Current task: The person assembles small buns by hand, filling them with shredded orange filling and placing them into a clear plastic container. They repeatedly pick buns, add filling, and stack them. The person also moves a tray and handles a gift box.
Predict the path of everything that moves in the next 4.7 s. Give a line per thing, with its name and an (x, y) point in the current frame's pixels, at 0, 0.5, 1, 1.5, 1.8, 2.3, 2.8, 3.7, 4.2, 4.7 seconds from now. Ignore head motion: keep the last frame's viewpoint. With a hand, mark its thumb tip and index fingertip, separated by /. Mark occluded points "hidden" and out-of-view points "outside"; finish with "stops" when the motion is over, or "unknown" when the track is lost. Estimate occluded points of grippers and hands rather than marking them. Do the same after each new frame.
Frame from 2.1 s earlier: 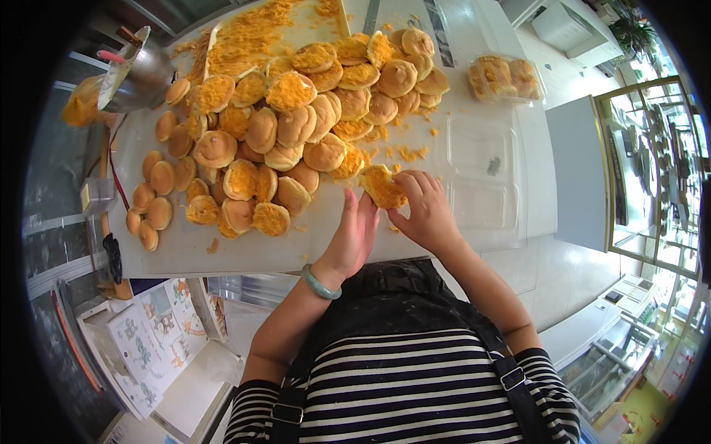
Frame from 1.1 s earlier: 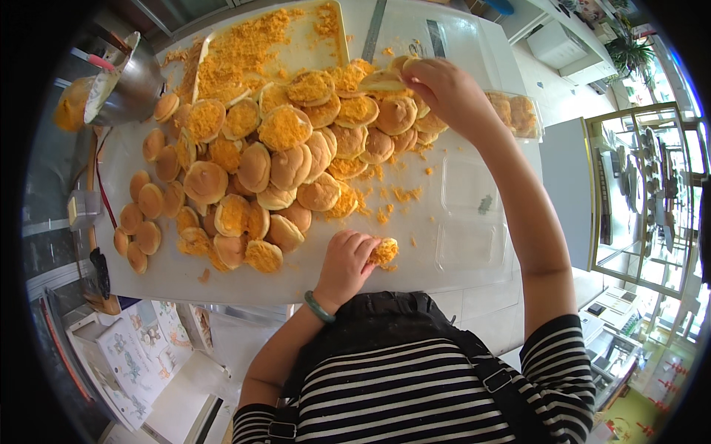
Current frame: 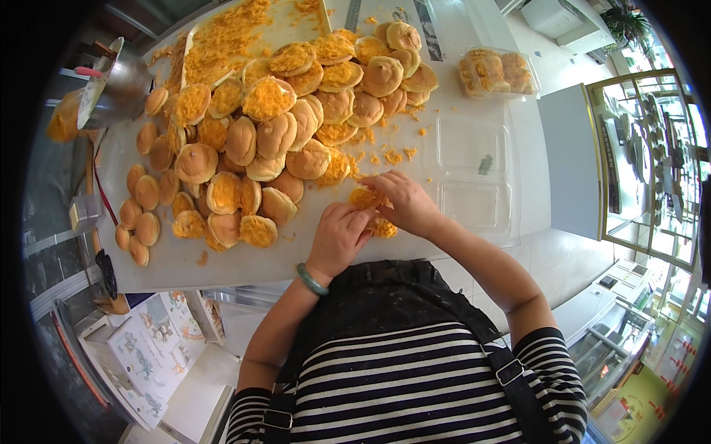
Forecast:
floss-coated bun: (381, 228) (383, 225) (386, 226) (384, 225) (383, 225) (383, 224) (379, 226) (458, 214) (451, 218) (456, 222)
floss-coated bun: (366, 199) (381, 204) (383, 204) (382, 203) (383, 203) (381, 204) (378, 206) (463, 201) (451, 204) (453, 209)
floss-coated bun: (381, 75) (380, 75) (385, 151) (391, 161) (390, 165) (378, 167) (368, 185) (476, 192) (459, 193) (458, 190)
left hand: (368, 236)/(372, 214) (369, 230)/(373, 179) (371, 232)/(372, 191) (370, 232)/(373, 192) (369, 232)/(373, 194) (369, 230)/(372, 193) (369, 229)/(359, 183) (457, 225)/(462, 174) (445, 236)/(427, 170) (388, 232)/(374, 186)
right hand: (383, 204)/(363, 179) (387, 98)/(378, 69) (396, 157)/(391, 128) (406, 171)/(385, 140) (402, 180)/(390, 146) (394, 178)/(381, 149) (388, 218)/(372, 176) (471, 225)/(472, 179) (465, 227)/(459, 182) (391, 68)/(400, 56)

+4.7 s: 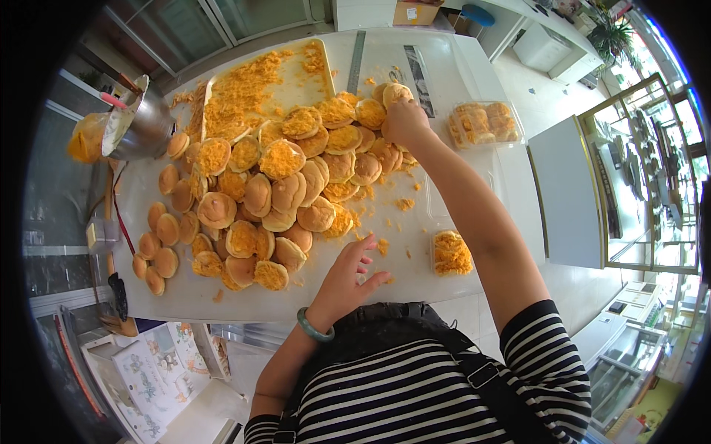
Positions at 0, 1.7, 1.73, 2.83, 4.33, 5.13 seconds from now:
floss-coated bun: (393, 124) (384, 260) stops
floss-coated bun: hidden (381, 220) (382, 223) (383, 243) stops
floss-coated bun: hidden (385, 154) (385, 154) (384, 152) (380, 199) (377, 208)
left hand: (386, 278)/(374, 238) (374, 271)/(379, 253) (373, 271)/(379, 255) (372, 268)/(378, 235) (374, 269)/(379, 240) (373, 269)/(381, 242)
right hand: (389, 127)/(397, 115) (391, 235)/(376, 203) (393, 236)/(378, 205) (391, 164)/(378, 140) (384, 217)/(395, 172) (382, 229)/(380, 183)

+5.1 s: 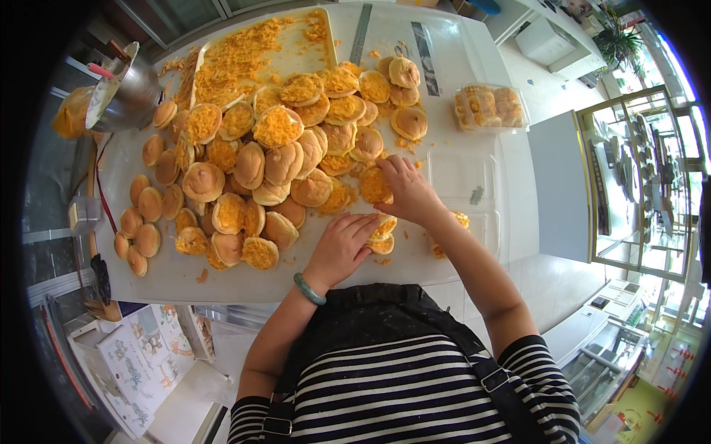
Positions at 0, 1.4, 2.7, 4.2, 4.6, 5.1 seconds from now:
floss-coated bun: (375, 184) (375, 218) hidden hidden hidden hidden
clear plastic clamshell container: (463, 206) (463, 206) (444, 214) (435, 221) stops
left hand: (368, 248)/(378, 221) (373, 250)/(373, 198) (439, 236)/(440, 203) (411, 246)/(432, 219) (420, 262)/(439, 226) (442, 247)/(453, 212)
right hand: (379, 206)/(379, 158) (389, 249)/(378, 203) (457, 238)/(462, 205) (460, 238)/(462, 220) stops

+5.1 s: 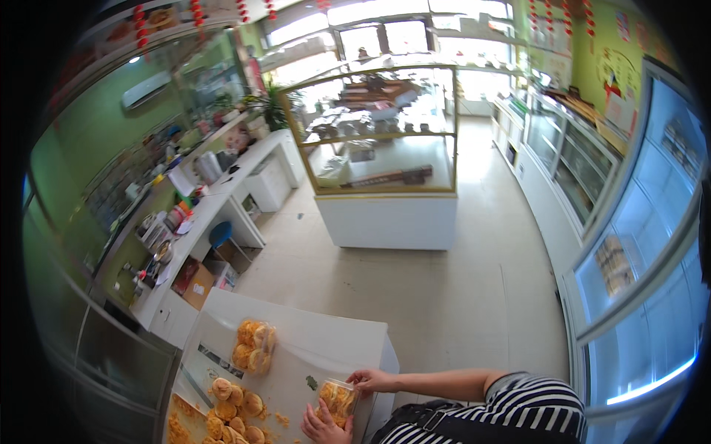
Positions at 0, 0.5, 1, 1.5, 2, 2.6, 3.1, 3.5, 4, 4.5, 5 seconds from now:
clear plastic clamshell container: (336, 404) (313, 407) (313, 399) (312, 406) (325, 417) (333, 409) (330, 414) (326, 415) (324, 414) (322, 422) (322, 414)
right hand: (354, 389)/(344, 384) (324, 406)/(323, 397) (311, 386)/(312, 383) (303, 389)/(305, 388) (342, 418)/(331, 402) (354, 415)/(339, 401) (351, 416)/(337, 401) (351, 415)/(336, 400) (348, 414)/(335, 398) (352, 413)/(338, 399) (356, 397)/(341, 382)

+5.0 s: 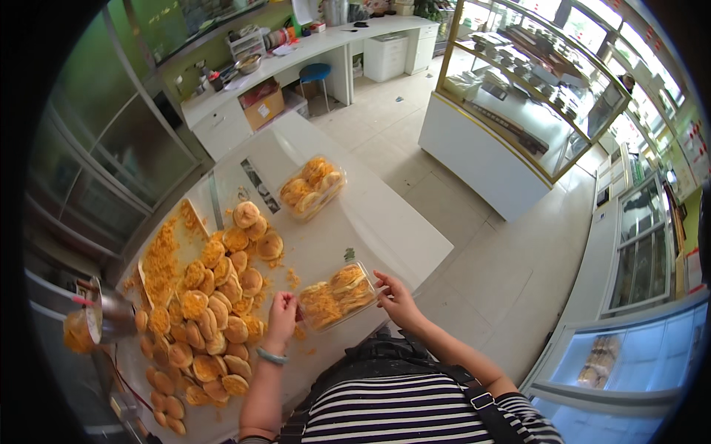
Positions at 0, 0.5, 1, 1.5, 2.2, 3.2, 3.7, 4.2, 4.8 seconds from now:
clear plastic clamshell container: (337, 295) (336, 279) (347, 280) stops
left hand: (293, 299)/(293, 301) (295, 290)/(297, 288) (327, 318)/(306, 286) (328, 335)/(306, 302) (407, 329)/(388, 286) (460, 125)/(445, 99) (394, 108)/(377, 104) (299, 83)/(283, 85) (205, 128)/(194, 139)
right hand: (376, 297)/(373, 274) (374, 272)/(370, 250) (385, 303)/(391, 282) (379, 315)/(385, 294) (423, 290)/(426, 269) (486, 148)/(482, 137) (390, 80)/(382, 75) (359, 116)/(356, 117) (219, 146)/(218, 149)

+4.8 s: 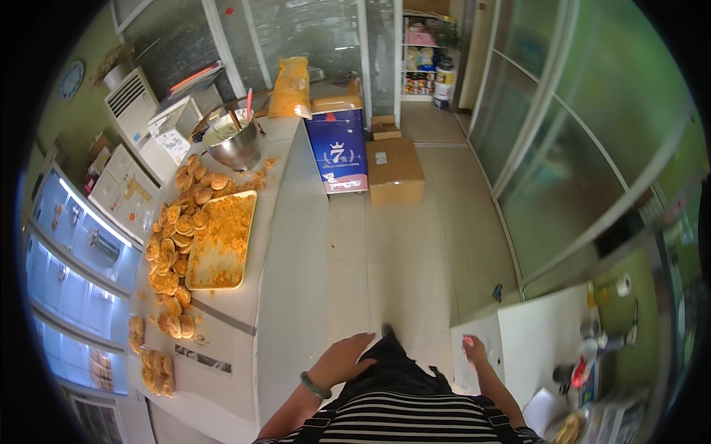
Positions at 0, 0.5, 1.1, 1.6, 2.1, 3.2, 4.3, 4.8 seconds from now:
dark grey cloth: hidden hidden (343, 79) (343, 79) (356, 79) (363, 72) stops
left hand: (373, 361)/(371, 334) (365, 175)/(359, 152) (346, 160)/(338, 155) (344, 100)/(338, 92) (355, 72)/(343, 79) (355, 64)/(351, 69) (358, 68)/(354, 73) (359, 68)/(355, 73)
right hand: (463, 344)/(464, 339) (456, 236)/(454, 234) (385, 120)/(384, 117) (346, 78)/(343, 71) (363, 75)/(362, 73) stops

